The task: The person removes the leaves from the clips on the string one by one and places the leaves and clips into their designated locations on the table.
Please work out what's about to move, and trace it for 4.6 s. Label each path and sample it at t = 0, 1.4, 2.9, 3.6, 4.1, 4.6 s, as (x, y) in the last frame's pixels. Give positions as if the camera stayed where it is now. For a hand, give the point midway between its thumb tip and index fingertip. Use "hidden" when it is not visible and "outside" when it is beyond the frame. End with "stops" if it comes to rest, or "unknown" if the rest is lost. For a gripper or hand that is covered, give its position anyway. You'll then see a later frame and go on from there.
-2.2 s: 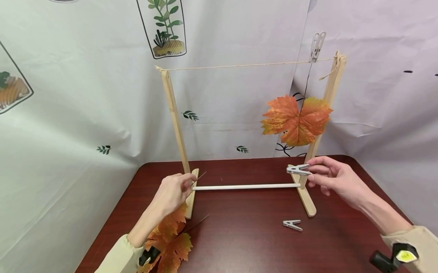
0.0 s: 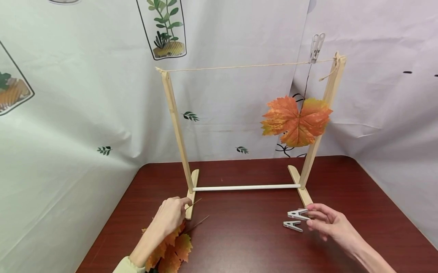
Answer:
white clothespin: (298, 215) (297, 232) (296, 236) stops
left hand: (181, 210) (185, 215) (188, 220) (192, 216) (216, 180) (237, 151)
right hand: (307, 219) (304, 235) (302, 238) (305, 228) (323, 188) (337, 155)

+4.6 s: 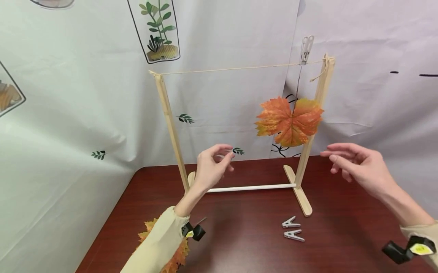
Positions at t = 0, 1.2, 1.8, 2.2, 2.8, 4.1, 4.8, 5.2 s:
left hand: (231, 152) (283, 97) (291, 88) (295, 87) stops
right hand: (329, 154) (351, 77) (345, 56) (339, 49) (321, 39) (303, 36) (305, 37) (308, 33)

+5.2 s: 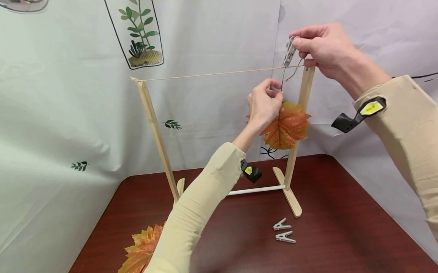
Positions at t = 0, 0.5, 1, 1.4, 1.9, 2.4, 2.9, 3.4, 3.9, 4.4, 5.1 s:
orange maple leaf: (283, 125) (282, 127) (281, 133) (275, 141) (267, 147) (259, 155) (249, 164) (238, 171) (231, 179) (222, 188) (207, 202)
white clothespin: (290, 52) (292, 51) (294, 55) (292, 63) (294, 69) (296, 78) (298, 90) (298, 105) (300, 117) (301, 126) (301, 140)
left hand: (281, 89) (280, 90) (279, 95) (272, 103) (267, 110) (261, 118) (252, 126) (243, 135) (236, 142) (227, 150) (217, 164)
right hand: (289, 38) (292, 36) (293, 41) (299, 55) (303, 64) (308, 75) (310, 89) (310, 104) (312, 118) (313, 127) (313, 143)

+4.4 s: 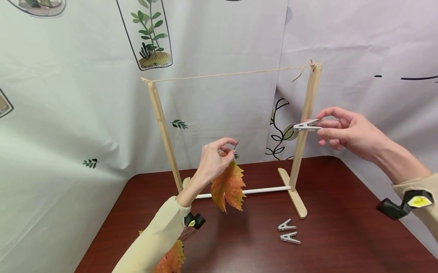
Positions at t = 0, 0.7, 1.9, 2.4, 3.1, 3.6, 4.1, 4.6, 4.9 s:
orange maple leaf: (227, 187) (212, 200) (188, 220) (178, 227) (170, 235) (164, 237) (161, 241) (157, 244) (156, 246)
white clothespin: (307, 126) (307, 140) (299, 172) (303, 184) (298, 201) (298, 211) (298, 219) (299, 228) (299, 233)
left hand: (233, 150) (223, 163) (204, 184) (196, 189) (191, 196) (186, 201) (183, 207) (180, 212) (180, 214)
right hand: (319, 127) (319, 143) (311, 174) (313, 186) (308, 204) (308, 214) (308, 222) (309, 232) (309, 237)

